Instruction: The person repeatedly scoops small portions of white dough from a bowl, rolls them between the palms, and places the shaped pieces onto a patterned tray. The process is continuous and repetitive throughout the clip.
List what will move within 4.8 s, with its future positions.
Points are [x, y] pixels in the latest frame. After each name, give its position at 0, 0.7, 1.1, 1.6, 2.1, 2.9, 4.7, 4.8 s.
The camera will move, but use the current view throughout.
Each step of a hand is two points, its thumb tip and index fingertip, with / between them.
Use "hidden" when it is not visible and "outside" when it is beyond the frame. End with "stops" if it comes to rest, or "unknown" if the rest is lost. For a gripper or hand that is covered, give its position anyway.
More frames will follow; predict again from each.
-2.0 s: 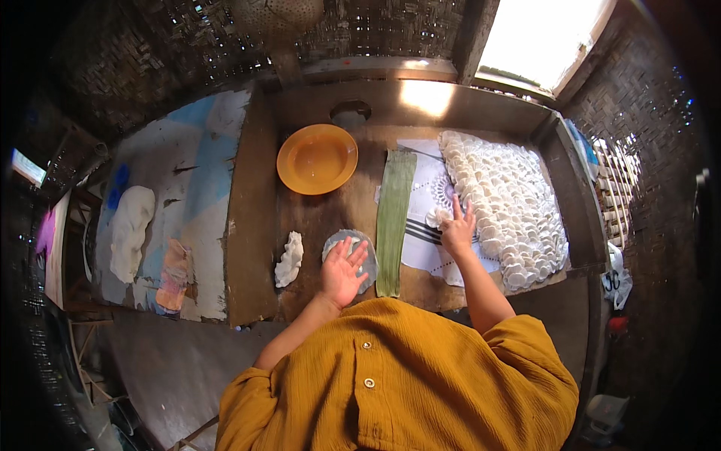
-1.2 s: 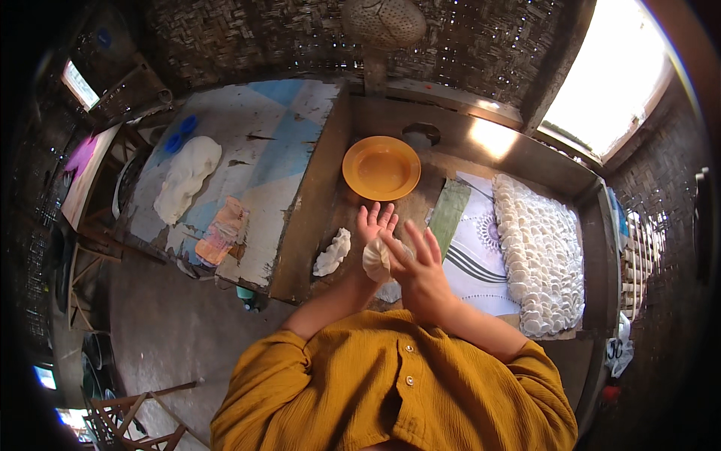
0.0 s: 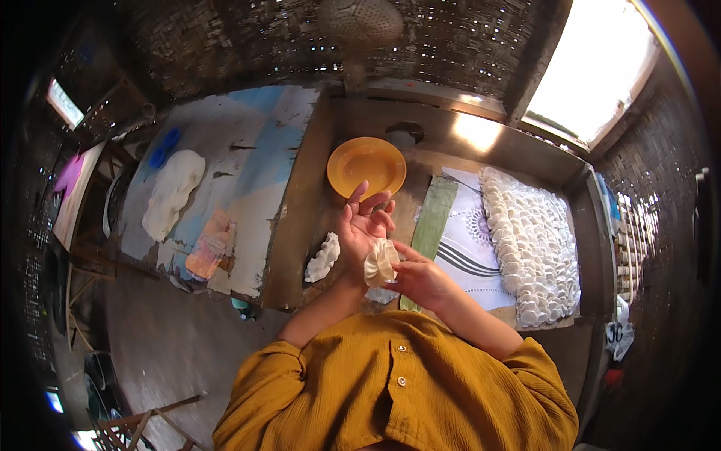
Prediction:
pleated white dough round: [381, 263] [491, 279] [511, 290] hidden hidden hidden hidden hidden
small white dough lump: hidden [380, 259] [380, 259] [380, 259] [366, 265] [348, 252] hidden hidden
left hand: [345, 207]/[365, 185] [334, 268]/[345, 245] [328, 271]/[336, 249] [317, 261]/[319, 244] [340, 265]/[321, 240] [314, 228]/[348, 217] [389, 215]/[407, 165] [381, 219]/[403, 164]
right hand: [396, 265]/[387, 241] [493, 282]/[498, 257] [517, 293]/[522, 264] [517, 275]/[515, 246] [372, 265]/[369, 258] [344, 258]/[343, 237] [396, 262]/[400, 168] [388, 266]/[393, 173]

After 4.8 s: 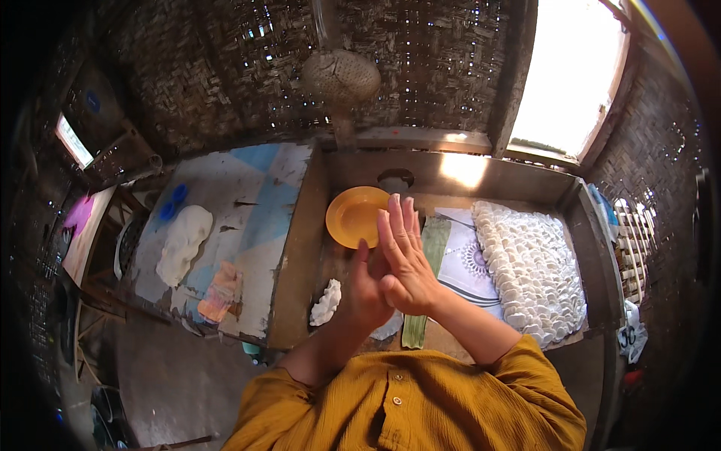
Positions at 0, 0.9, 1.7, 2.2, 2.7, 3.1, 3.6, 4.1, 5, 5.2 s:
round clear plastic sheet: [388, 327] [388, 327] [381, 301] [395, 297] [420, 268] [410, 302] [414, 284] [424, 241] [429, 245] [428, 239]
small white dough lump: hidden [379, 286] [427, 295] [403, 286] [431, 272] hidden hidden hidden hidden hidden
left hand: [364, 260]/[382, 210] [363, 236]/[396, 225] [375, 288]/[366, 281] [391, 283]/[386, 277] [401, 346]/[416, 340] [400, 343]/[412, 339] [400, 353]/[409, 344] [389, 351]/[402, 342] [390, 350]/[403, 344] [391, 354]/[410, 338]
right hand: [372, 300]/[371, 219] [387, 264]/[382, 223] [423, 296]/[427, 291] [401, 295]/[402, 283] [423, 281]/[423, 276] [416, 310]/[428, 293] [420, 291]/[435, 273] [427, 241]/[443, 226] [428, 238]/[440, 222] [426, 227]/[440, 215]

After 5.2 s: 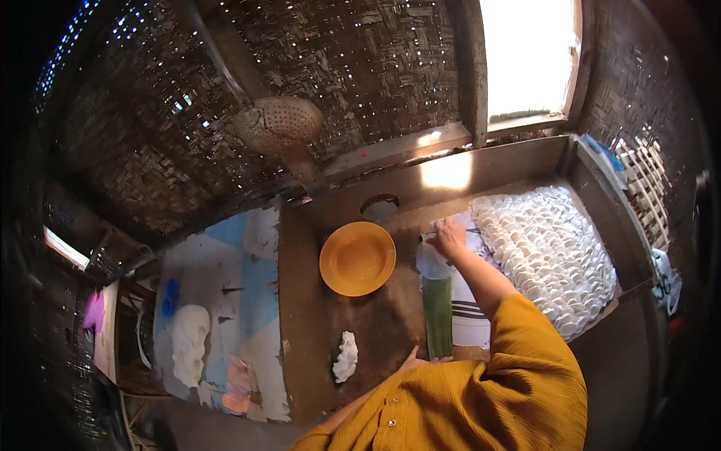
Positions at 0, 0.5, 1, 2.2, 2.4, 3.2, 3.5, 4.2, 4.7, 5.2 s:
round clear plastic sheet: [433, 258] [458, 328] [422, 375] [409, 382] [418, 358] [417, 382] stops
pleated white dough round: hidden hidden [413, 307] [417, 300] [431, 287] [413, 307] [407, 314] [414, 328] [414, 355] [408, 363]
left hand: [427, 380]/[442, 359] [436, 322]/[409, 298] [426, 303]/[398, 272] [410, 308]/[401, 299] [404, 314]/[396, 304] [399, 303]/[421, 317] [372, 298]/[405, 297] [368, 305]/[406, 312] [369, 314]/[412, 330] [376, 320]/[416, 333]
right hand: [427, 244]/[438, 226] [458, 296]/[477, 279] [423, 309]/[425, 280] [417, 330]/[411, 297] [442, 302]/[424, 280] [407, 329]/[411, 290] [452, 282]/[423, 281] [428, 304]/[423, 303] [424, 337]/[421, 327] [414, 341]/[405, 328]

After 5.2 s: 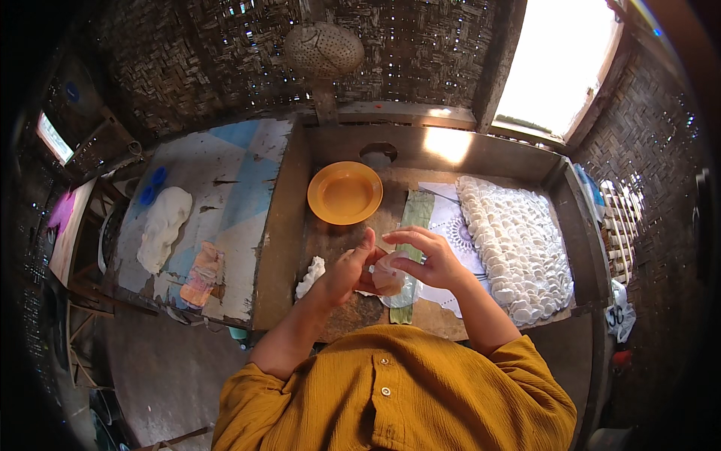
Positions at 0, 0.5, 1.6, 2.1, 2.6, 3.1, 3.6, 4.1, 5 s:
round clear plastic sheet: [400, 293] [400, 293] [400, 293] [400, 293] [389, 273] [388, 270] [389, 277] [395, 264] [399, 274]
small white dough lump: [370, 287] [370, 287] [370, 287] [370, 287] [370, 287] [385, 294] [429, 268] [412, 261] hidden
pleated white dough round: [388, 274] [387, 259] [402, 260] [450, 260] stops
left hand: [364, 230]/[393, 259] [372, 240]/[376, 230] [384, 259]/[365, 227] [354, 265]/[338, 245] [341, 277]/[332, 261] [376, 272]/[362, 270] [393, 272]/[389, 267] [368, 266]/[368, 263] [389, 331]/[401, 327]
right hand: [395, 259]/[391, 242] [398, 250]/[392, 227] [412, 247]/[407, 238] [457, 258]/[460, 243] [396, 274]/[395, 268] [390, 304]/[390, 295] [422, 281]/[432, 269] [409, 274]/[411, 265] [402, 299]/[413, 279]

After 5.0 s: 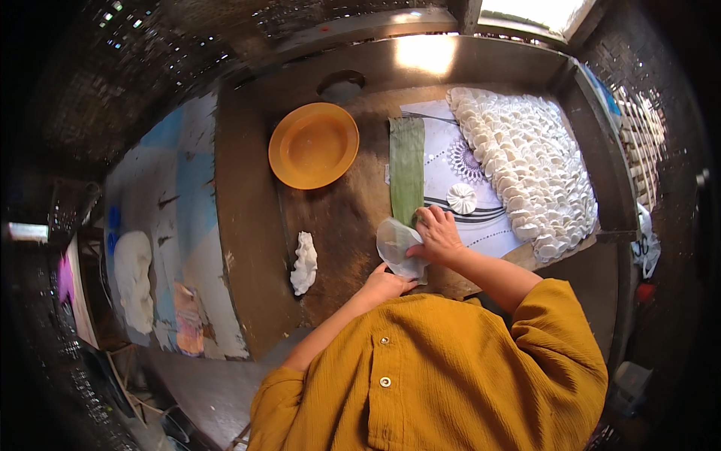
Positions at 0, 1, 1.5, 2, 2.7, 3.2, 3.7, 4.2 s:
round clear plastic sheet: [400, 248] [396, 166] [396, 244] [387, 262] stops
pleated white dough round: hidden hidden [439, 225] [393, 227] [384, 230] [407, 221] [387, 223] [380, 231]
left hand: [405, 288]/[418, 280] [398, 286]/[408, 274] [389, 236]/[378, 205] [380, 230]/[373, 215] [383, 234]/[367, 222] [366, 232]/[346, 217] [357, 223]/[377, 219] [387, 235]/[383, 225]
right hand: [412, 251]/[419, 225] [391, 150]/[411, 141] [439, 200]/[439, 207] [427, 193]/[389, 217] [391, 227]/[388, 228] [415, 216]/[407, 214] [405, 219]/[399, 220] [400, 237]/[403, 235]

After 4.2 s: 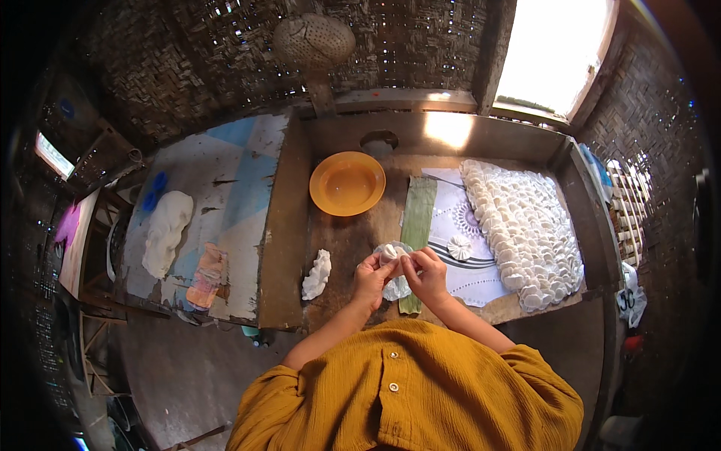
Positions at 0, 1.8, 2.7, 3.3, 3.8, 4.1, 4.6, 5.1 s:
pleated white dough round: [390, 255] [350, 273] [358, 259] [363, 264] [368, 271] [369, 270] [368, 270] [359, 259]
left hand: [395, 259]/[392, 252] [336, 257]/[347, 257] [358, 262]/[357, 250] [363, 264]/[367, 259] [371, 267]/[364, 254] [371, 267]/[361, 253] [371, 269]/[359, 252] [340, 255]/[352, 253]
right hand: [405, 260]/[407, 259] [382, 268]/[379, 257] [372, 257]/[376, 255] [373, 263]/[368, 252] [373, 266]/[362, 238] [372, 266]/[360, 238] [375, 270]/[360, 238] [385, 277]/[366, 252]

